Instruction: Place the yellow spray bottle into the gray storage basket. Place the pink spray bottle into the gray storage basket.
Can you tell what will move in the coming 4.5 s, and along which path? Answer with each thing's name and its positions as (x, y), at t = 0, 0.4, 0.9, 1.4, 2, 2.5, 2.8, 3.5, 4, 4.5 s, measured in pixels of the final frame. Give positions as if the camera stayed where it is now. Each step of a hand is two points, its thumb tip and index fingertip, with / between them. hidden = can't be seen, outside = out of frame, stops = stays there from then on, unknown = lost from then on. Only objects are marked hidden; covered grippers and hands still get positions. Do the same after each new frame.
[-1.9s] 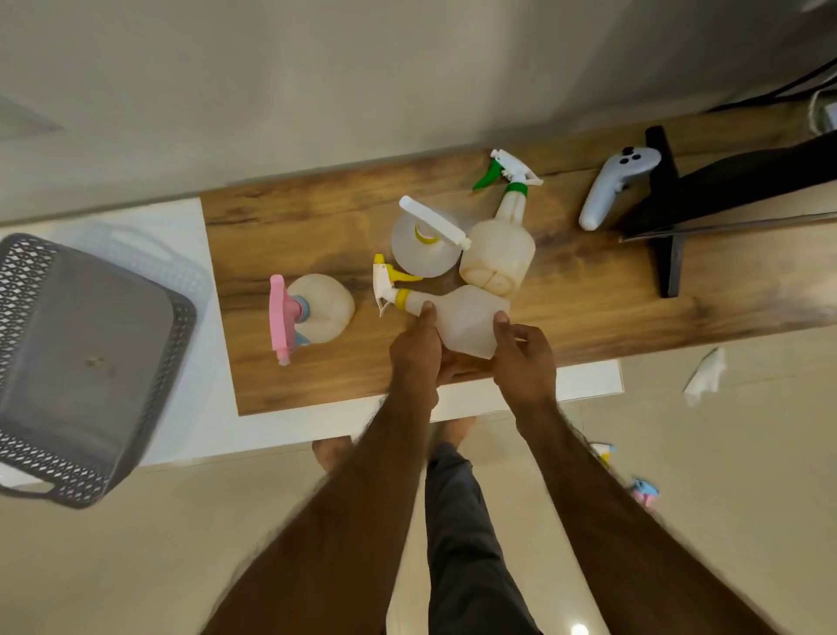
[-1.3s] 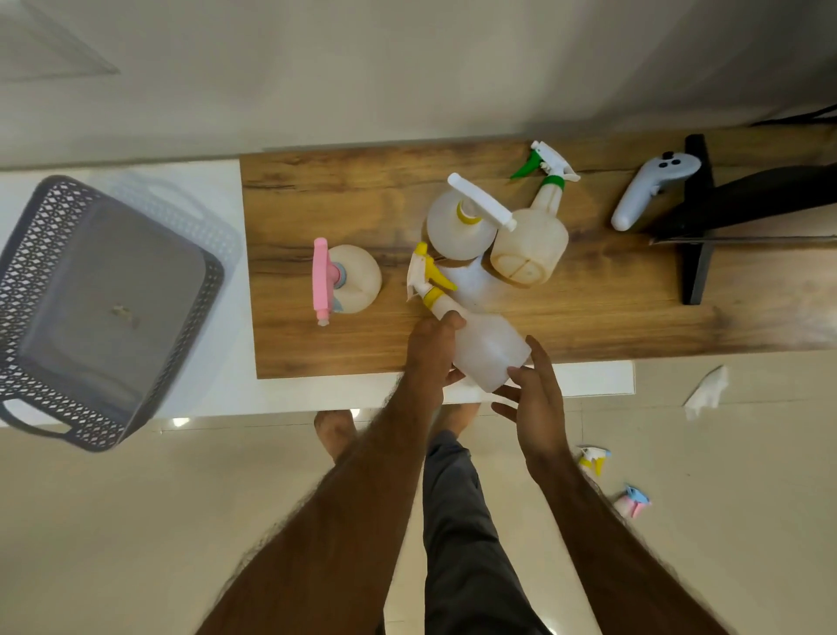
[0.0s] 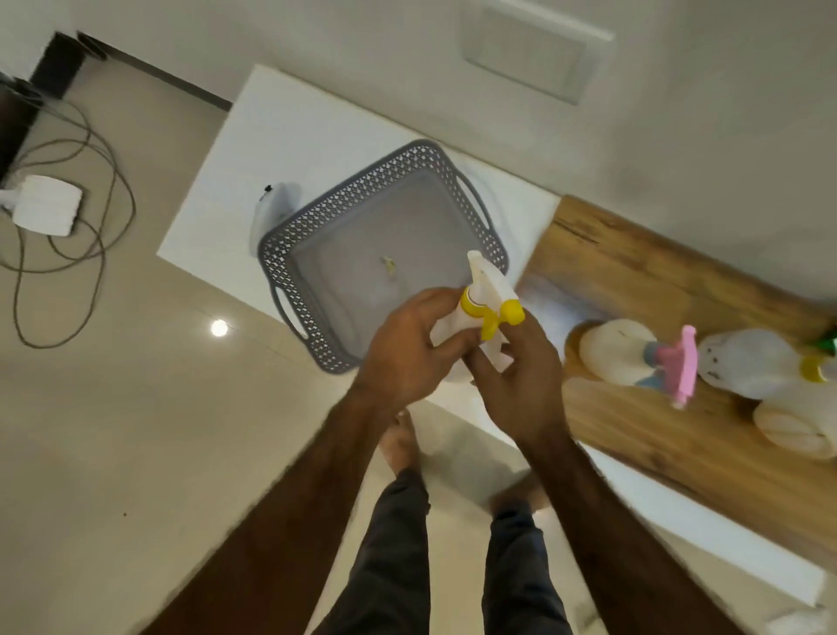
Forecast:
spray bottle with yellow trigger and yellow nozzle: (471, 330) (423, 198) (424, 180) (419, 185) stops
spray bottle with pink head and blue trigger: (630, 355) (630, 355) (630, 355) (630, 355) (630, 355) (634, 340) (613, 302) (444, 242) (449, 249) (455, 248)
left hand: (475, 324)/(471, 294) (421, 212)/(423, 188) (418, 192)/(408, 158) (466, 290)/(466, 275) (625, 394)/(607, 341) (648, 373)/(616, 320) (615, 330)/(584, 277) (452, 267)/(428, 225) (463, 266)/(436, 233) (482, 292)/(435, 269)
right hand: (465, 331)/(475, 303) (426, 215)/(427, 178) (427, 201)/(431, 160) (488, 294)/(493, 279) (625, 407)/(648, 398) (620, 365)/(660, 327) (601, 326)/(642, 286) (440, 272)/(468, 223) (454, 273)/(462, 233) (500, 293)/(519, 258)

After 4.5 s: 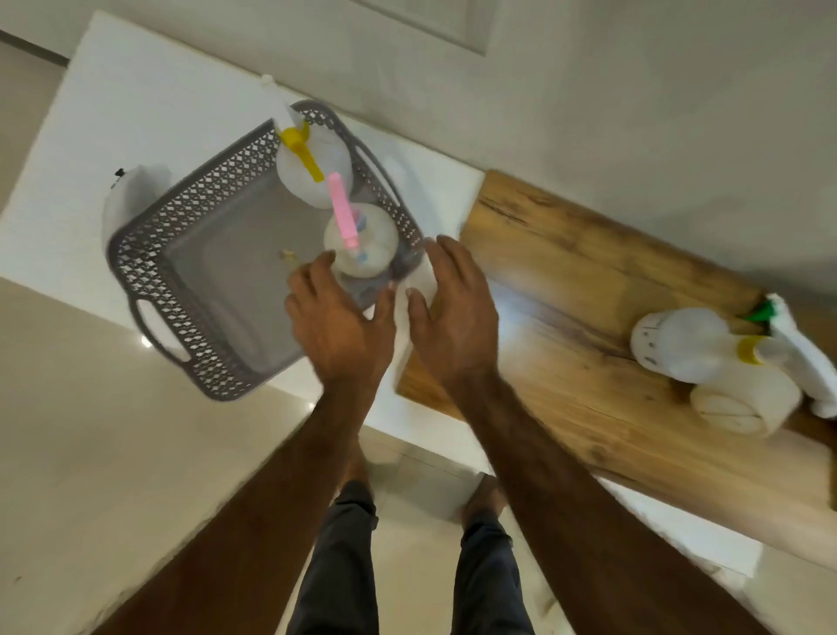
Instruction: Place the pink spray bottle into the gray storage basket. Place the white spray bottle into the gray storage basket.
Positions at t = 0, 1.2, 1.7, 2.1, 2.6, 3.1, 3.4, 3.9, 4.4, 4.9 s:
spray bottle with white head and yellow collar: (693, 344) (681, 340) (671, 340) (624, 314) (413, 317) (265, 265) (244, 211) (251, 201) stops
left hand: (394, 288)/(336, 265) (706, 387)/(690, 318) (676, 369)/(677, 312) (638, 332)/(622, 274) (424, 334)/(396, 271) (260, 274)/(237, 230) (251, 216)/(234, 187) (243, 203)/(235, 180) (285, 272)/(259, 252) (525, 324)/(523, 308)
right hand: (413, 289)/(433, 245) (679, 379)/(722, 359) (661, 370)/(715, 336) (616, 343)/(679, 305) (396, 355)/(453, 302) (248, 306)/(286, 247) (230, 238)/(264, 191) (253, 237)/(265, 183) (290, 286)/(300, 265) (542, 335)/(534, 325)

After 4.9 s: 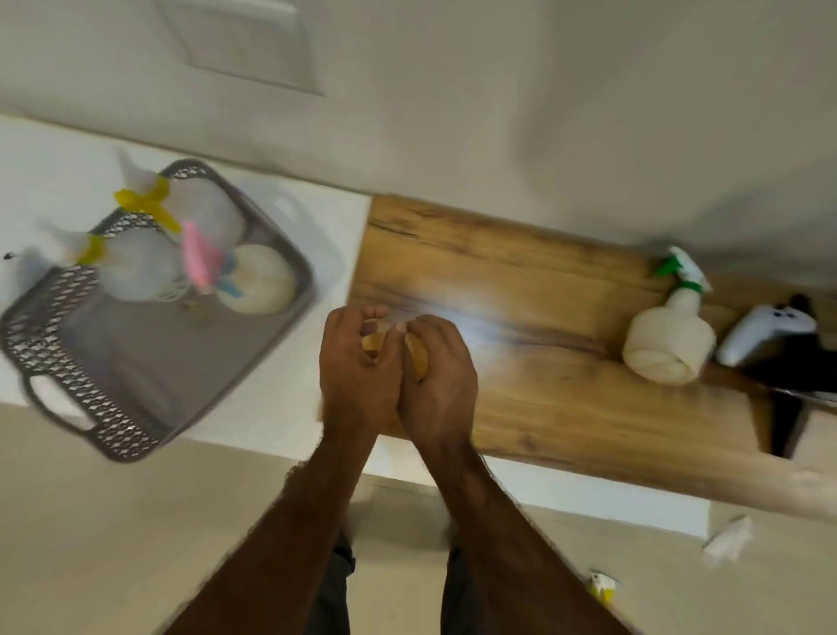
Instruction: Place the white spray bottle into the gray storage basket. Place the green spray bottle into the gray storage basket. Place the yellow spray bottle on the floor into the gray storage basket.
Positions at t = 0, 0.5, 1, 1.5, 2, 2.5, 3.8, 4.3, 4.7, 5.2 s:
spray bottle with green trigger: (670, 338) (670, 338) (675, 335) (597, 311) (444, 287) (252, 334) (179, 328) stops
left hand: (403, 328)/(397, 314) (664, 320)/(643, 302) (666, 312)/(670, 316) (572, 276)/(564, 303) (436, 291)/(417, 268) (242, 351)/(221, 313) (188, 342)/(154, 322) (335, 452)/(324, 443) (640, 608)/(640, 603) (604, 634)/(586, 613)
right hand: (418, 335)/(416, 328) (740, 330)/(738, 322) (690, 328)/(706, 332) (631, 318)/(656, 304) (432, 318)/(482, 263) (237, 390)/(275, 301) (184, 359)/(202, 305) (355, 459)/(370, 429) (650, 631)/(659, 604) outside

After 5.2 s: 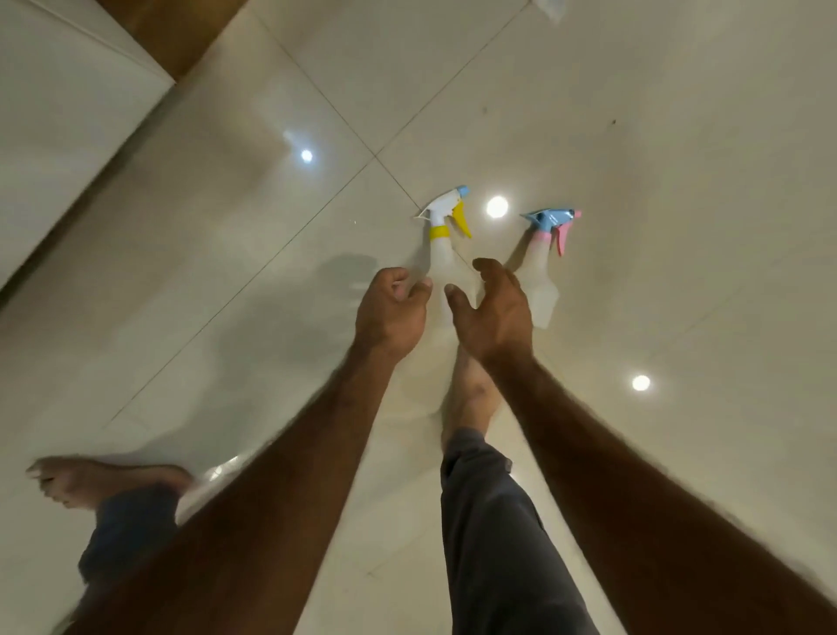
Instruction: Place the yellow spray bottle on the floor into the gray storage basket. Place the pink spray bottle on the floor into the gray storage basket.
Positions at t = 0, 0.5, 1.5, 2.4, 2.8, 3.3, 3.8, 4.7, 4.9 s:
spray bottle with yellow trigger and blue nozzle: (446, 268) (445, 272) hidden hidden outside outside outside stops

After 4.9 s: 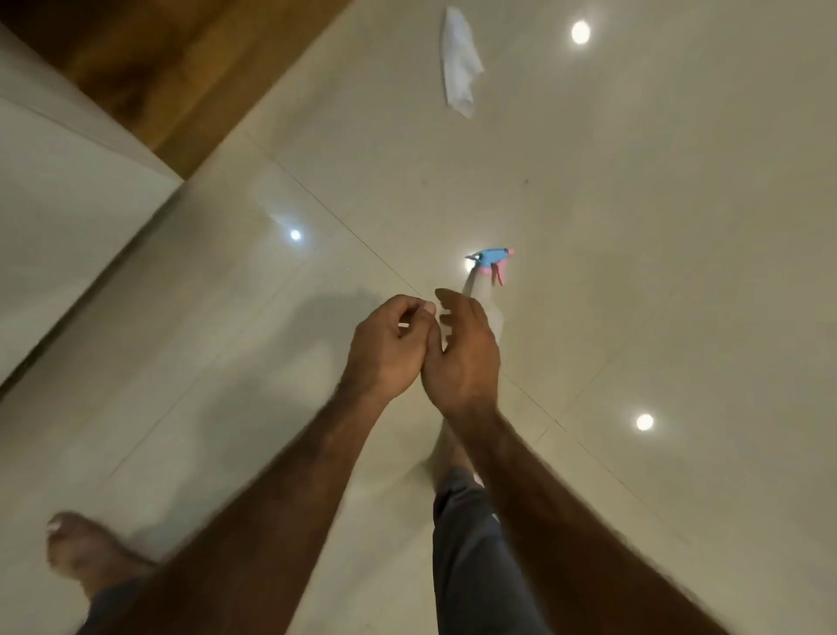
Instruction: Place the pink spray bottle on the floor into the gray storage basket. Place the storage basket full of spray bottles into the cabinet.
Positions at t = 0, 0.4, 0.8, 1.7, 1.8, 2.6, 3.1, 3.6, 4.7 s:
spray bottle with blue head and pink trigger: (485, 304) (483, 312) (475, 321) hidden hidden hidden outside outside outside
left hand: (428, 305)/(430, 309) (483, 307)/(460, 298) (465, 311)/(458, 301) unknown
right hand: (433, 315)/(436, 292) (497, 310)/(505, 305) (473, 318)/(478, 308) unknown

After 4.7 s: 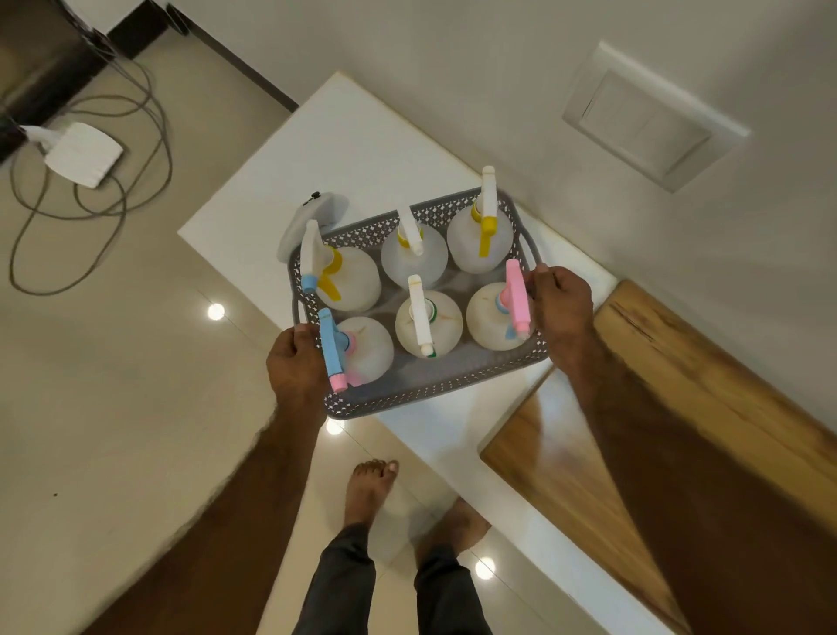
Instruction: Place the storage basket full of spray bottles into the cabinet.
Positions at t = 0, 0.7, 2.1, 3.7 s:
spray bottle with yellow trigger and yellow nozzle: (480, 237) (571, 351) outside outside
spray bottle with pink head and blue trigger: (500, 314) (567, 458) outside outside
spray bottle with white head and yellow collar: (413, 254) (479, 345) outside outside
spray bottle with green trigger: (428, 322) (480, 443) outside outside
spray bottle with yellow trigger and blue nozzle: (344, 276) (390, 347) outside (829, 627)
spray bottle with blue head and pink trigger: (357, 350) (388, 453) outside outside
gray storage basket: (418, 304) (472, 413) outside outside
left hand: (301, 330)/(321, 334) (336, 424)/(351, 432) outside outside/(725, 608)
right hand: (545, 270)/(522, 285) (644, 432)/(612, 445) outside outside

